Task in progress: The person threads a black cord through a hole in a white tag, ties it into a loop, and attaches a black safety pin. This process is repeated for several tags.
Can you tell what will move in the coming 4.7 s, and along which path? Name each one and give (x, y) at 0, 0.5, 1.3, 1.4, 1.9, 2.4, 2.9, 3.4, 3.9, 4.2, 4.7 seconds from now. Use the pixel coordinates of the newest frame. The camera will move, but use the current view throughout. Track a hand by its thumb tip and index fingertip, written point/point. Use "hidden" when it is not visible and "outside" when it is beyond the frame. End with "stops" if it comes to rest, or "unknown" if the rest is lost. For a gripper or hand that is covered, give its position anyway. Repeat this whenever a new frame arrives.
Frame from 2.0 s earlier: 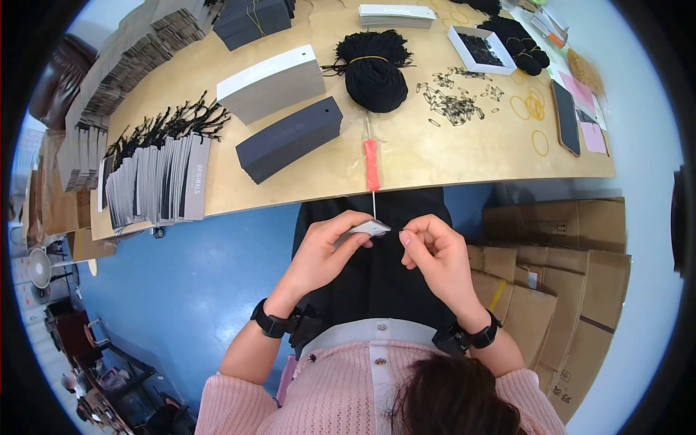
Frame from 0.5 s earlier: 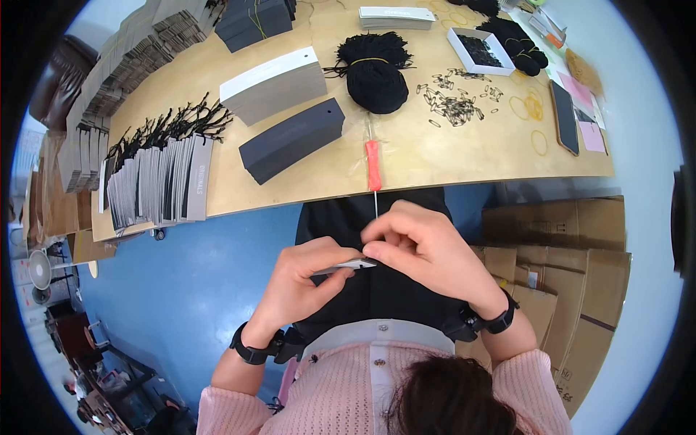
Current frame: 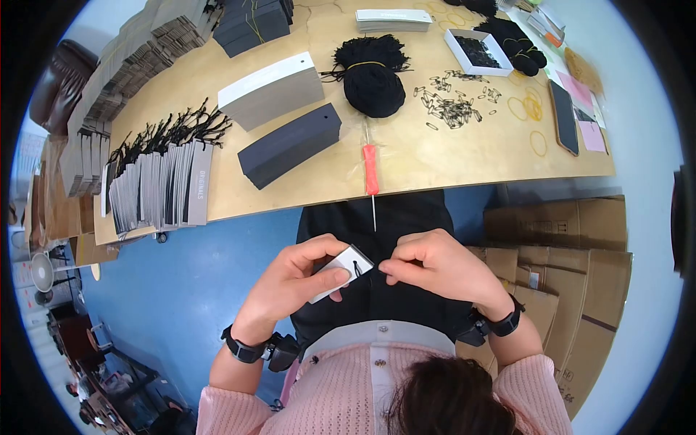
white hang tag: (344, 270) (336, 267) (170, 147) (200, 163) (200, 181) stops
black cord: (360, 268) (364, 259) (193, 115) hidden hidden hidden hidden hidden hidden hidden hidden
black cord: hidden hidden hidden hidden hidden (386, 137) (371, 182) (384, 192) (385, 229) (381, 234) (384, 213)
left hand: (349, 274)/(358, 260) (344, 270)/(350, 247) (170, 167)/(162, 124) (190, 173)/(188, 137) (230, 216)/(226, 187) (370, 152)/(398, 159) (367, 164)/(386, 168) (375, 197)/(392, 208) (362, 236)/(374, 235) (358, 242)/(370, 239) (380, 216)/(382, 209)
right hand: (383, 275)/(388, 276) (369, 267)/(369, 263) (399, 258)/(395, 237) (406, 245)/(406, 232) (386, 102)/(386, 95) (399, 176)/(403, 168) (377, 286)/(385, 278) (397, 213)/(396, 199) (418, 215)/(423, 207) (405, 222)/(409, 216) (414, 186)/(418, 175)

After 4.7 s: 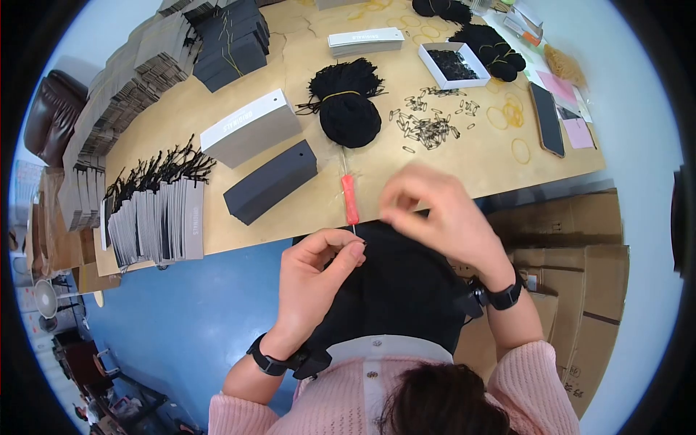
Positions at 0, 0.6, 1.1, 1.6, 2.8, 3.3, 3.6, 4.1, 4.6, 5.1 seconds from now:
black cord: (362, 244) (342, 224) (342, 228) (342, 230) (346, 238) (353, 244) (346, 252) (349, 240) (356, 251) (354, 262)
black safety pin: hidden (380, 193) (348, 226) (348, 228) (350, 236) hidden hidden hidden hidden hidden
left hand: (358, 247)/(361, 239) (331, 228)/(333, 229) (329, 232)/(331, 236) (330, 236)/(334, 238) (336, 238)/(340, 236) (342, 245)/(349, 242) (330, 256)/(339, 251) (333, 249)/(344, 238) (346, 256)/(351, 246) (348, 260)/(357, 260)
right hand: (390, 215)/(393, 204) (390, 203)/(390, 199) (365, 238)/(362, 227) (367, 247)/(362, 233) (365, 252)/(366, 242) (372, 245)/(359, 228) (369, 240)/(371, 231) (373, 252)/(381, 247) (371, 258)/(375, 248) (368, 269)/(366, 256)

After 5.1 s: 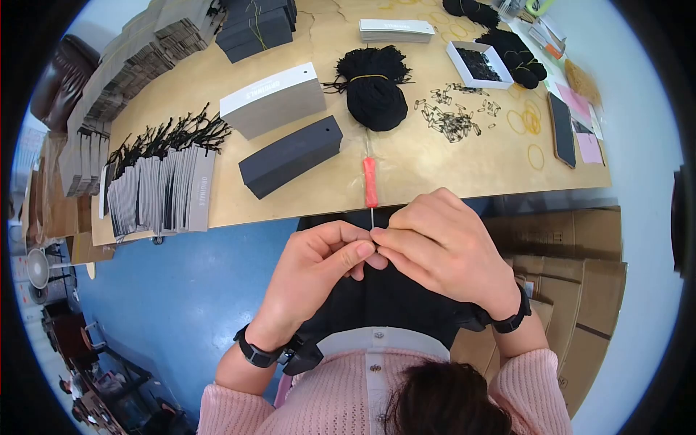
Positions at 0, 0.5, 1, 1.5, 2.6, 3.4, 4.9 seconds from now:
black cord: (375, 245) (371, 238) (373, 232) (387, 229) (402, 243) (393, 257) (374, 248)
white hang tag: (268, 85) (268, 85) (268, 85) (268, 85) (290, 74) (306, 125) (362, 245)
dark gray hang tag: (289, 149) (289, 149) (289, 149) (289, 149) (289, 149) (329, 134) (356, 243)
left hand: (369, 242)/(377, 243) (366, 236)/(367, 231) (365, 237)/(369, 228) (365, 241)/(377, 225) (295, 83)/(284, 67) (307, 139)/(301, 115) (372, 253)/(373, 243)
right hand: (389, 253)/(389, 239) (385, 243)/(390, 231) (382, 237)/(392, 229) (404, 233)/(414, 221) (411, 246)/(416, 242) (407, 263)/(412, 257) (385, 257)/(391, 251)

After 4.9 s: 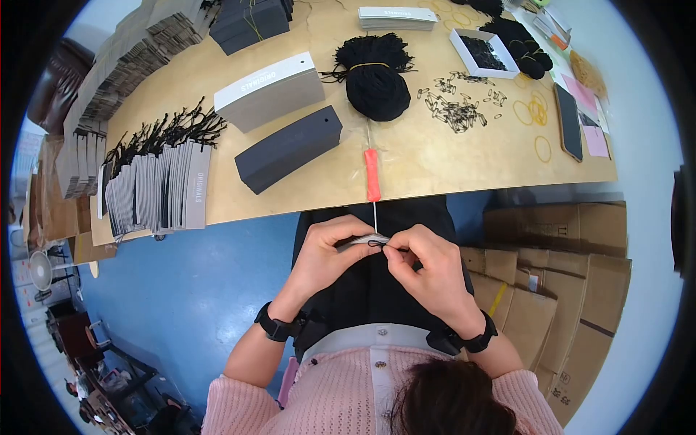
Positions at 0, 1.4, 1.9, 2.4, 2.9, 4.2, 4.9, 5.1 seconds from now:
black cord: (376, 244) (377, 243) (380, 244) (378, 241) (383, 236) (370, 276) (362, 255) (393, 252)
white hang tag: (364, 240) (368, 240) (366, 241) (364, 240) (365, 226) (337, 268) (324, 269) (331, 277)
dark gray hang tag: (358, 238) hidden hidden hidden hidden hidden (341, 242) (355, 267)
left hand: (374, 249)/(376, 238) (374, 246)/(382, 234) (375, 247)/(377, 239) (368, 245)/(377, 234) (368, 230)/(373, 219) (338, 275)/(346, 263) (334, 263)/(340, 243) (330, 285)/(344, 254)
right hand: (388, 253)/(394, 247) (389, 253)/(397, 250) (392, 254)/(399, 251) (390, 248)/(396, 244) (388, 247)/(396, 246) (381, 278)/(383, 282) (381, 261)/(381, 258) (440, 224)/(437, 228)

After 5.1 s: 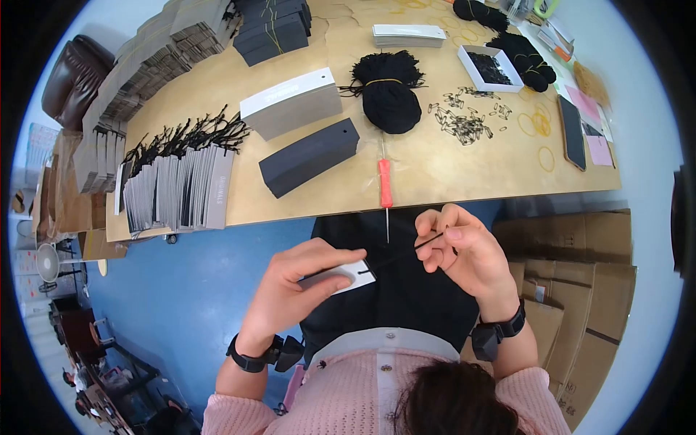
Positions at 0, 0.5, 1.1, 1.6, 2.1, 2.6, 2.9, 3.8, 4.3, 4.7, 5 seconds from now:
black cord: (405, 252) (266, 143) hidden hidden hidden hidden hidden hidden hidden hidden hidden
white hang tag: (346, 275) (208, 185) (220, 190) stops
black cord: hidden hidden hidden (398, 155) (382, 219) (386, 204) (402, 234) (390, 234) (391, 215) (390, 217) (391, 223)
black safety pin: hidden hidden hidden hidden hidden hidden hidden hidden (467, 146) (408, 209) (398, 220)
left hand: (345, 283)/(360, 253) (207, 185)/(199, 139) (223, 196)/(209, 165) (379, 184)/(406, 185) (373, 184)/(393, 182) (377, 205)/(394, 206) (387, 232)/(400, 233) (385, 235)/(387, 230) (386, 216)/(387, 211) (385, 218)/(388, 214) (385, 223)/(387, 219)
right hand: (447, 226)/(445, 231) (450, 217)/(407, 206) (407, 124)/(408, 115) (414, 197)/(409, 182) (393, 288)/(395, 278) (422, 239)/(426, 220) (416, 237)/(420, 227) (483, 155)/(485, 149) (473, 157)/(476, 153) (415, 203)/(425, 203) (403, 215)/(418, 216)

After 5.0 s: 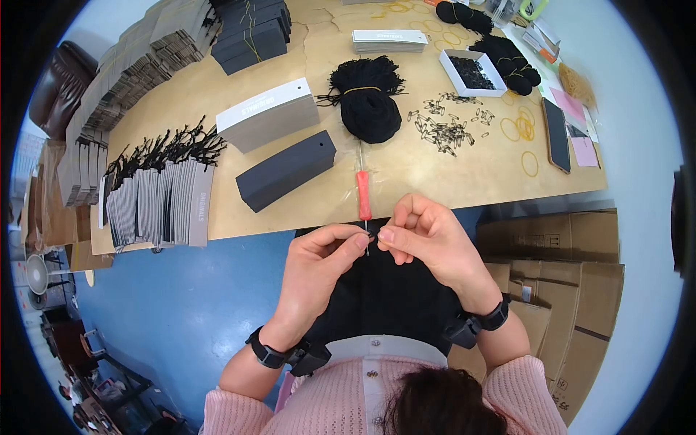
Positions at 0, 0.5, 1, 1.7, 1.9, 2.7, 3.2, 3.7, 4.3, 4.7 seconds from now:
black cord: (370, 237) (372, 244) (370, 243) (371, 251) (377, 258) (373, 261) (371, 265) (371, 256) (369, 248) (385, 249)
left hand: (363, 237)/(366, 233) (363, 244)/(367, 240) (363, 247)/(365, 240) (363, 252)/(369, 246) (368, 260)/(376, 256) (364, 261)/(368, 248) (362, 260)/(373, 255) (364, 261)/(362, 253) (362, 253)/(368, 245) (361, 260)/(374, 249)
right hand: (381, 230)/(397, 229) (385, 236)/(398, 235) (388, 236)/(402, 234) (393, 256)/(390, 240) (388, 261)/(392, 252) (379, 261)/(385, 254) (382, 264)/(374, 253) (383, 261)/(383, 252) (382, 253)/(388, 247) (405, 251)/(408, 243)

